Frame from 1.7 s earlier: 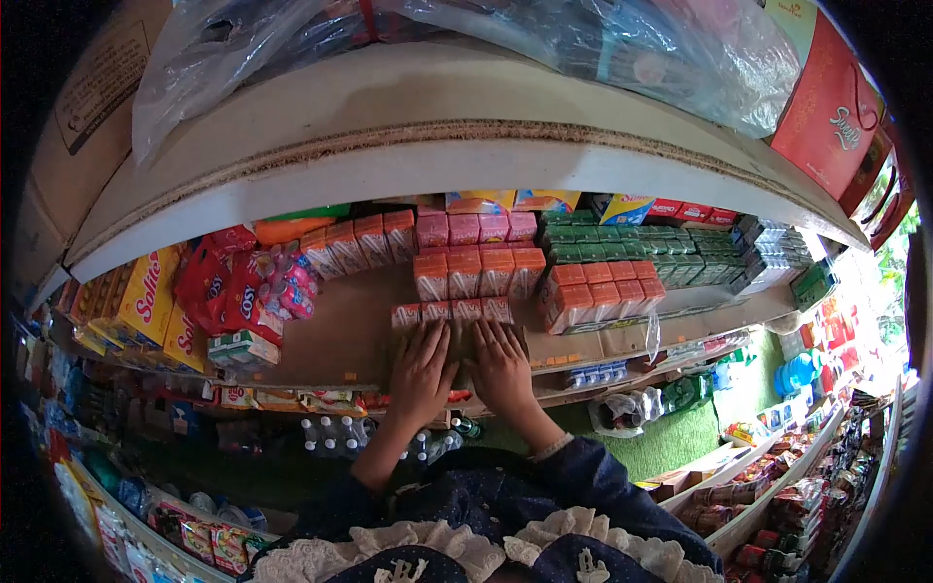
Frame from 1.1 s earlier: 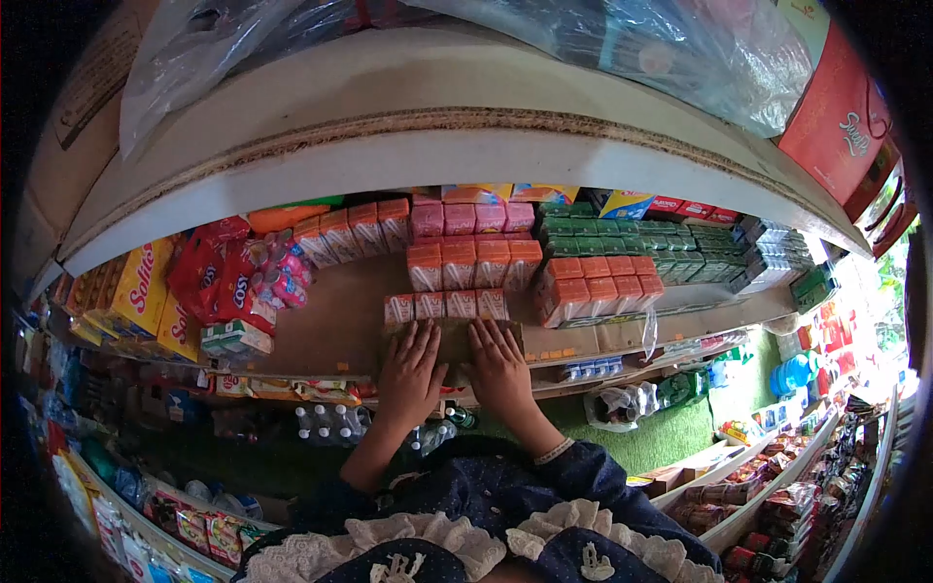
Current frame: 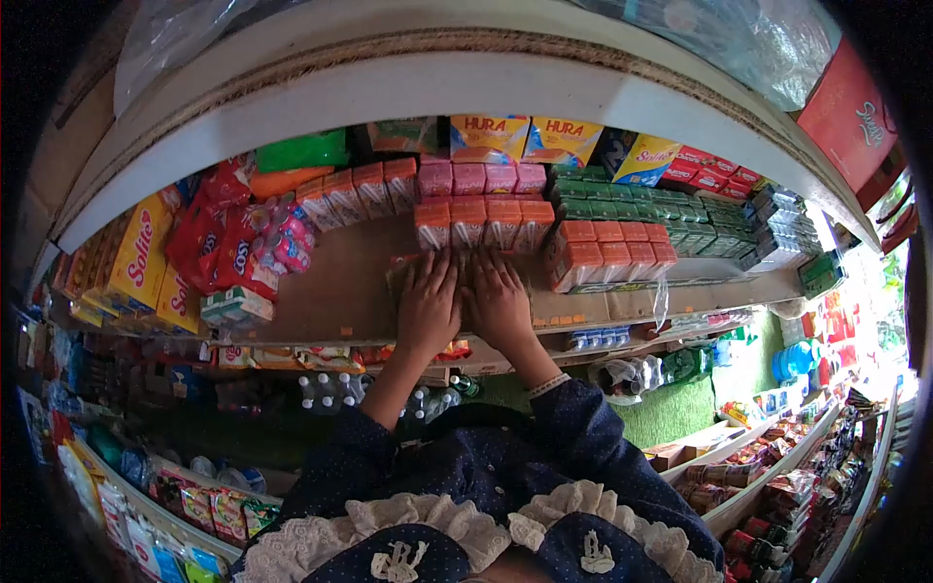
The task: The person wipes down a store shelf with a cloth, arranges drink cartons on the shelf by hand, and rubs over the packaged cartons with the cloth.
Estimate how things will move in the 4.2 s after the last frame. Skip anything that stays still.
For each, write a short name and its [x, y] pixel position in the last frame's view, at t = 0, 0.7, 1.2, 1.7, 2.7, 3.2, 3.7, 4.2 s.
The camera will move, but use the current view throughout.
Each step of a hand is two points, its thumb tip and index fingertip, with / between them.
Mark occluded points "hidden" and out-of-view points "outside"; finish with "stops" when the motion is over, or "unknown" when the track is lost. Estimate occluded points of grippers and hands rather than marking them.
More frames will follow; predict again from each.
olive green cloth: [459, 283] [466, 283] [465, 311] [467, 284] [470, 303] [461, 288] [456, 313] [459, 293]
left hand: [457, 296]/[453, 255] [459, 295]/[455, 258] [462, 335]/[455, 294] [465, 297]/[460, 261] [461, 319]/[462, 285] [448, 293]/[443, 263] [435, 330]/[431, 301] [443, 305]/[435, 275]
right hand: [462, 293]/[477, 254] [467, 294]/[480, 258] [477, 332]/[490, 293] [472, 298]/[480, 262] [479, 315]/[485, 277] [462, 302]/[480, 261] [469, 330]/[483, 287] [468, 303]/[482, 265]

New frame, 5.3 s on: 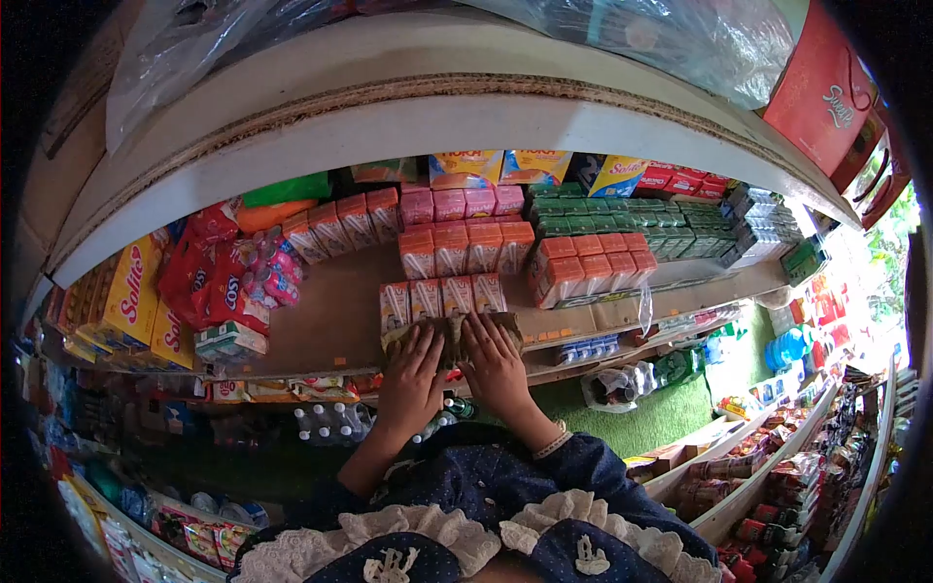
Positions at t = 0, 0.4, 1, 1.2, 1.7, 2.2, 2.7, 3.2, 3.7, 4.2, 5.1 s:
olive green cloth: [452, 337] [448, 305] [450, 324] [449, 302] [448, 339] [448, 309] [452, 332] [454, 328] [456, 335] [453, 322] [464, 328]
left hand: [445, 371]/[439, 332] [444, 317]/[441, 283] [443, 345]/[437, 309] [443, 318]/[438, 285] [438, 365]/[432, 328] [442, 324]/[434, 295] [446, 351]/[440, 316] [450, 342]/[440, 308] [448, 351]/[443, 316] [443, 330]/[440, 302] [446, 327]/[438, 305]
right hand: [460, 361]/[467, 320] [450, 315]/[459, 279] [455, 350]/[465, 307] [449, 319]/[460, 280] [461, 365]/[469, 320] [448, 327]/[456, 285] [457, 353]/[466, 309] [462, 345]/[469, 301] [463, 357]/[473, 311] unknown

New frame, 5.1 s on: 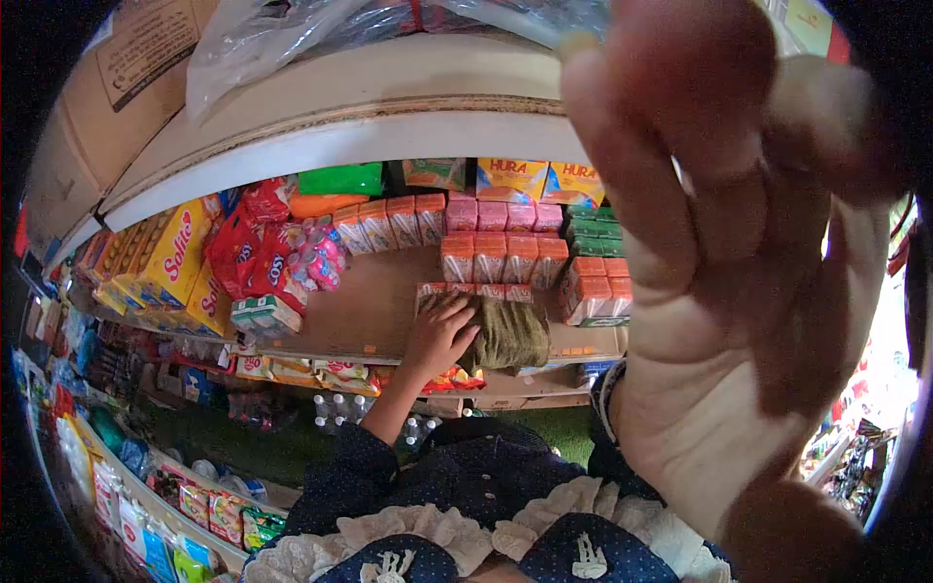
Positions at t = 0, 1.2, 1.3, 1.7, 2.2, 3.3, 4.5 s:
olive green cloth: [493, 332] [469, 356] [468, 360] hidden hidden [475, 317] [477, 334]
left hand: [475, 329]/[470, 308] [471, 334]/[468, 315] [470, 333]/[468, 314] [448, 323]/[446, 303] [468, 331]/[472, 308] [460, 325]/[460, 295] [457, 345]/[460, 320]
right hand: [715, 389]/[682, 106] [643, 337]/[581, 149] [639, 346]/[575, 158] [536, 371]/[433, 165] [462, 348]/[450, 327] [480, 329]/[484, 295] [491, 353]/[489, 321]

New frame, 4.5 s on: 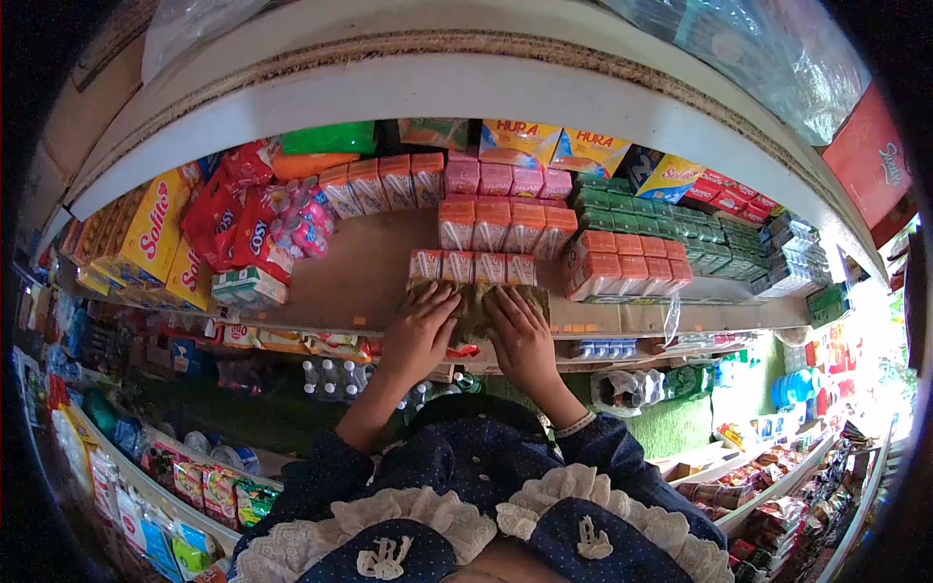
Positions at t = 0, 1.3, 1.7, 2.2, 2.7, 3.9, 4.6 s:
olive green cloth: [475, 309] [472, 300] [473, 316] [501, 210] [492, 218] [481, 296] [481, 302]
left hand: [453, 320]/[457, 293] [456, 303]/[450, 274] [441, 320]/[447, 308] [479, 226]/[482, 197] [482, 234]/[489, 195] [475, 331]/[470, 292] [475, 333]/[469, 299]
right hand: [490, 329]/[490, 296] [480, 313]/[490, 277] [494, 318]/[499, 290] [523, 223]/[533, 193] [498, 243]/[504, 193] [493, 321]/[493, 284] [496, 325]/[494, 301]

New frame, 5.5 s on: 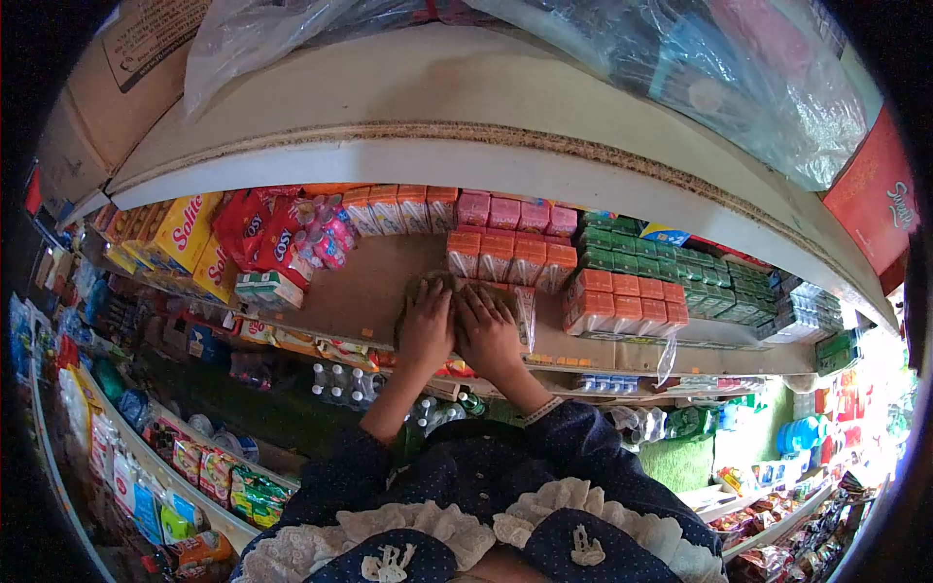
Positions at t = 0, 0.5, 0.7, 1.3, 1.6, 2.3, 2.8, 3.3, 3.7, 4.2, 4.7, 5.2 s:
olive green cloth: [455, 309] [473, 333] [469, 326] [468, 328] [463, 328] [466, 430] [475, 400] [487, 298] [485, 312] [481, 322] [480, 304] [477, 298]
orange drink carton four-pack: [399, 210] [399, 210] [401, 209] [371, 262] [351, 286] [479, 310] [479, 286] stops
left hand: [452, 319]/[447, 287] [456, 308]/[458, 298] [383, 218]/[382, 180] [361, 265]/[338, 250] [326, 297]/[315, 272] [461, 296]/[452, 265] [467, 423]/[477, 369] [472, 319]/[469, 278] [478, 339]/[465, 302] [475, 351]/[459, 309] [474, 312]/[459, 277] [473, 312]/[460, 275]
right hand: [460, 328]/[460, 297] [491, 349]/[502, 317] [486, 346]/[502, 315] [487, 345]/[502, 316] [498, 344]/[499, 323] [493, 433]/[487, 417] [511, 391]/[509, 370] [504, 321]/[498, 290] [493, 337]/[497, 318] [485, 350]/[494, 309] [476, 317]/[480, 279] [482, 319]/[487, 284]

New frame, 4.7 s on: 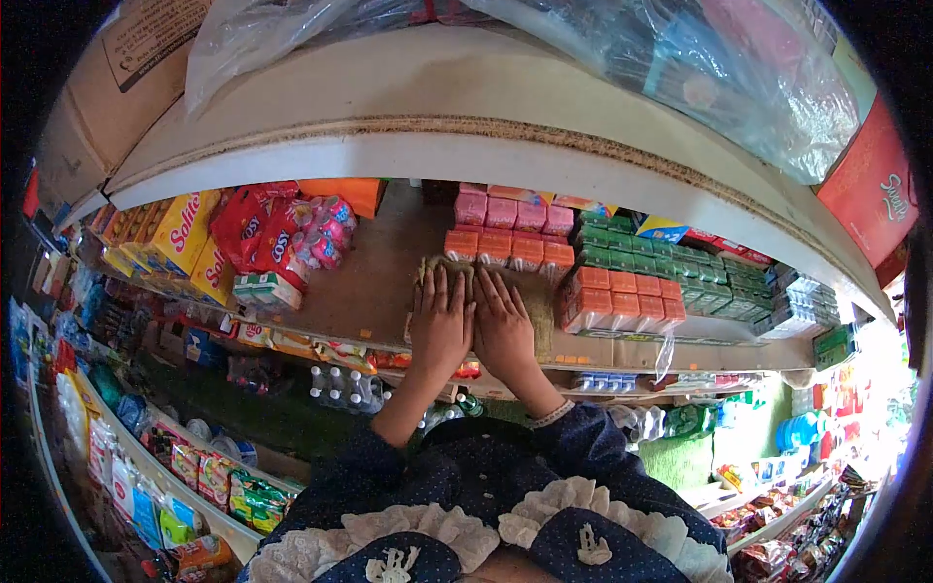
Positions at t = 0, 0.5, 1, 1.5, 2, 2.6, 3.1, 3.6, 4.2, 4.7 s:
olive green cloth: [478, 303] [475, 297] [479, 324] [480, 314] [480, 298] [478, 295] [483, 320] [479, 301] [476, 305] [484, 321]
left hand: [472, 310]/[457, 276] [471, 311]/[458, 274] [467, 359]/[461, 321] [473, 336]/[462, 296] [475, 308]/[464, 275] [474, 300]/[459, 270] [483, 343]/[465, 310] [475, 313]/[449, 280] [460, 294]/[443, 270] [465, 332]/[470, 308]
right hand: [475, 315]/[478, 278] [481, 318]/[485, 283] [492, 354]/[488, 319] [486, 335]/[485, 302] [489, 313]/[486, 284] [490, 309]/[490, 279] [499, 347]/[496, 313] [489, 323]/[498, 283] [490, 309]/[490, 275] [492, 354]/[495, 315]

